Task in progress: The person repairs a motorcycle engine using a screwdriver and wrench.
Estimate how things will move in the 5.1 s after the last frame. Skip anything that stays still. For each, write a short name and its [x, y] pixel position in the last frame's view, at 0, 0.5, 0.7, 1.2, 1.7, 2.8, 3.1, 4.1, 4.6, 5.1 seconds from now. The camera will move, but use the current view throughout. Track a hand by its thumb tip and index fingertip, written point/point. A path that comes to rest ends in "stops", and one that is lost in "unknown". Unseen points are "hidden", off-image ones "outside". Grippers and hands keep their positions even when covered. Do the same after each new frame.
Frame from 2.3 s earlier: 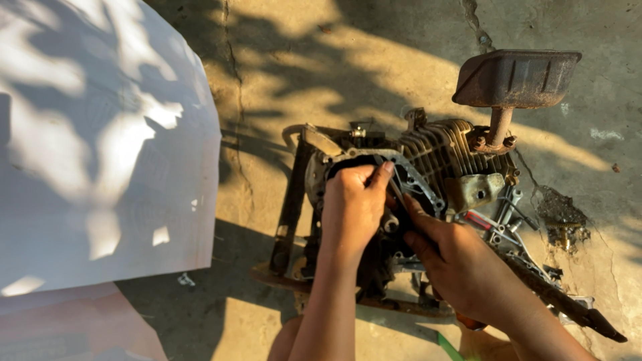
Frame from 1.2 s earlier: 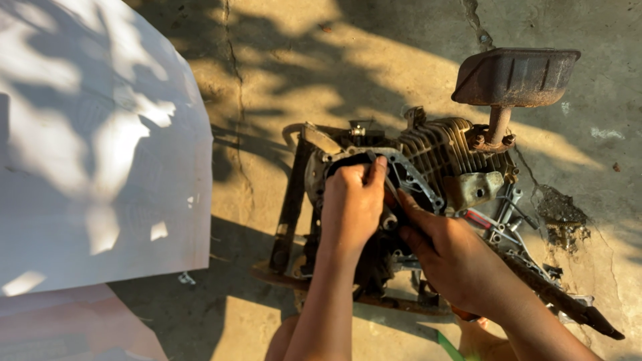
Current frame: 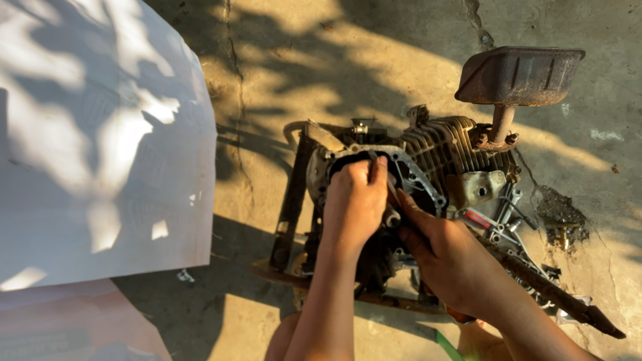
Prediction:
large screwdriver with orange and grey handle: [428, 252] [428, 251] [428, 252] [427, 251] [429, 249] [473, 229] [476, 213] [497, 187] [508, 185] [506, 188]
left hand: [382, 162]/[373, 195] [387, 160]/[377, 200] [385, 160]/[372, 197] [386, 160]/[375, 197] [386, 161]/[374, 201] [388, 163]/[387, 186] [384, 168]/[381, 188] [382, 166]/[382, 179] [408, 212]/[382, 159] [411, 210]/[401, 209]
right hand: [405, 237]/[394, 199] [408, 239]/[397, 204] [407, 236]/[397, 200] [406, 234]/[392, 190] [407, 236]/[392, 190] [422, 221]/[420, 188] [421, 178]/[419, 177] [430, 160]/[438, 164] [446, 166]/[443, 164] [438, 167]/[438, 164]

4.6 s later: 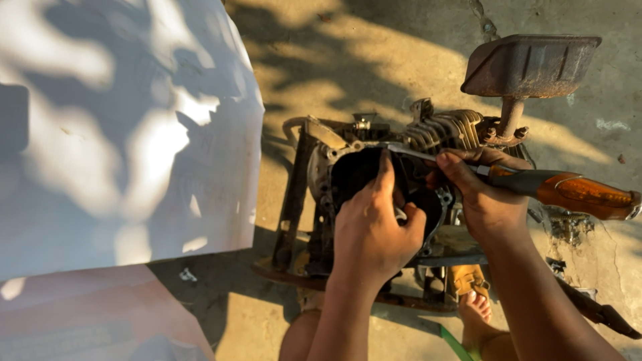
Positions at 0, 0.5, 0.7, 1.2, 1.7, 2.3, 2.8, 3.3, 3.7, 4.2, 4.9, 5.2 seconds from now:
large screwdriver with orange and grey handle: [515, 179] [512, 183] [515, 183] [515, 183] [516, 176] [508, 178] [501, 183] [510, 182] [513, 183] stops
left hand: [407, 209]/[380, 153] [411, 207]/[400, 205] [413, 208]/[399, 205] [410, 207]/[401, 203] [402, 188]/[376, 159] [398, 191]/[377, 167] [401, 192]/[393, 189] [400, 197]/[395, 179] [399, 197]/[390, 176] [403, 198]/[386, 199] [404, 196]/[390, 196] [403, 197]/[390, 191]
right hand: [448, 159]/[445, 157] [439, 161]/[439, 157] [441, 162]/[444, 155] [443, 160]/[443, 159] [435, 148]/[444, 158] [436, 154]/[436, 159] [429, 157]/[432, 163] [438, 160]/[436, 161] [442, 160]/[445, 164] [448, 159]/[449, 161] [442, 156]/[443, 162] [444, 157]/[445, 166]

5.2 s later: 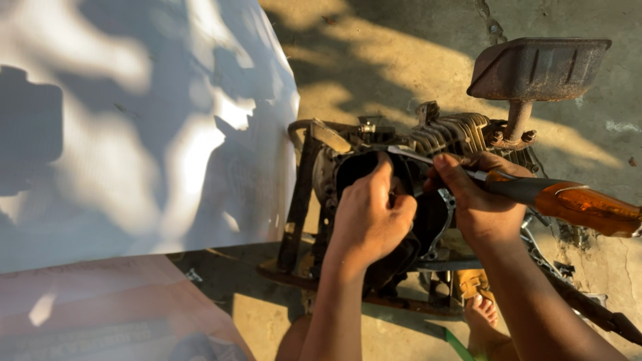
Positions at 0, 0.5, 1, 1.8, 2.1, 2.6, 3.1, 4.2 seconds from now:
large screwdriver with orange and grey handle: [516, 188] [514, 186] [511, 187] [489, 212] [488, 231] [524, 202] [497, 204] [479, 204]
left hand: [402, 201]/[389, 195] [400, 200]/[383, 163] [402, 201]/[394, 179] [395, 194]/[391, 179] [394, 197]/[388, 199] [393, 202]/[381, 208] [388, 198]/[381, 181] [388, 198]/[379, 179]
right hand: [443, 161]/[445, 170] [439, 157]/[442, 169] [429, 155]/[441, 172] [420, 167]/[430, 174] [422, 187]/[430, 195] [447, 172]/[449, 183] [424, 163]/[432, 186] [405, 161]/[415, 181]

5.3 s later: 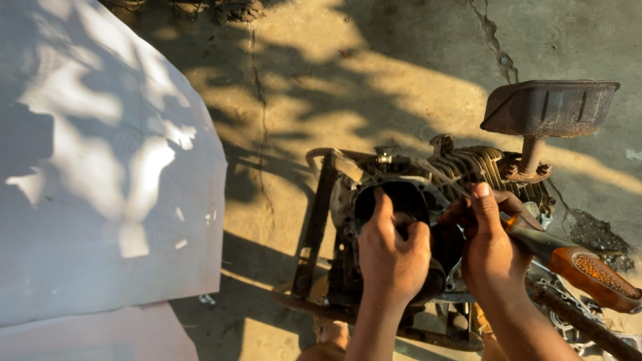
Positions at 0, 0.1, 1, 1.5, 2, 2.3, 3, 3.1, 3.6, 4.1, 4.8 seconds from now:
large screwdriver with orange and grey handle: [532, 239] [528, 237] [505, 250] [511, 250] [522, 245] [516, 241] [510, 223] [507, 225] [508, 238] [504, 240] [490, 236]
left hand: [413, 226]/[398, 206] [412, 226]/[401, 211] [417, 232]/[412, 219] [411, 229]/[374, 203] [442, 258]/[432, 260] [444, 254]/[429, 259] [445, 245]/[435, 250] [418, 226]/[425, 246] [417, 232]/[396, 205] [416, 236]/[406, 207] [417, 222]/[405, 198]
right hand: [483, 189]/[472, 203] [472, 191]/[463, 207] [439, 196]/[453, 220] [451, 200]/[455, 216] [467, 194]/[464, 203] [461, 195]/[458, 199] [436, 198]/[437, 208] [433, 199]/[436, 202] [429, 210]/[428, 201] [424, 199]/[430, 213] [413, 200]/[420, 209]

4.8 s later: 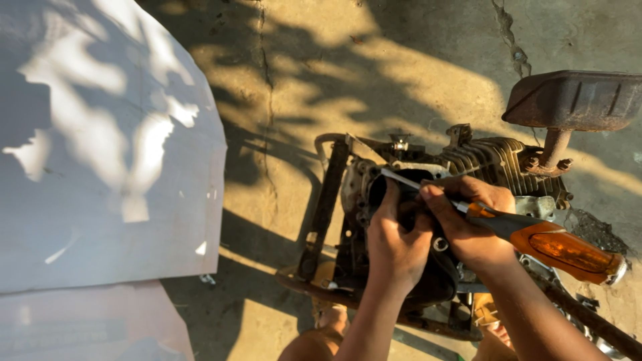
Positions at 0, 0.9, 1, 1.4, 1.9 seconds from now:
left hand: [431, 207]/[418, 183] [420, 229]/[383, 194] [420, 222]/[383, 193] [421, 223]/[378, 189] [431, 226]/[426, 197]

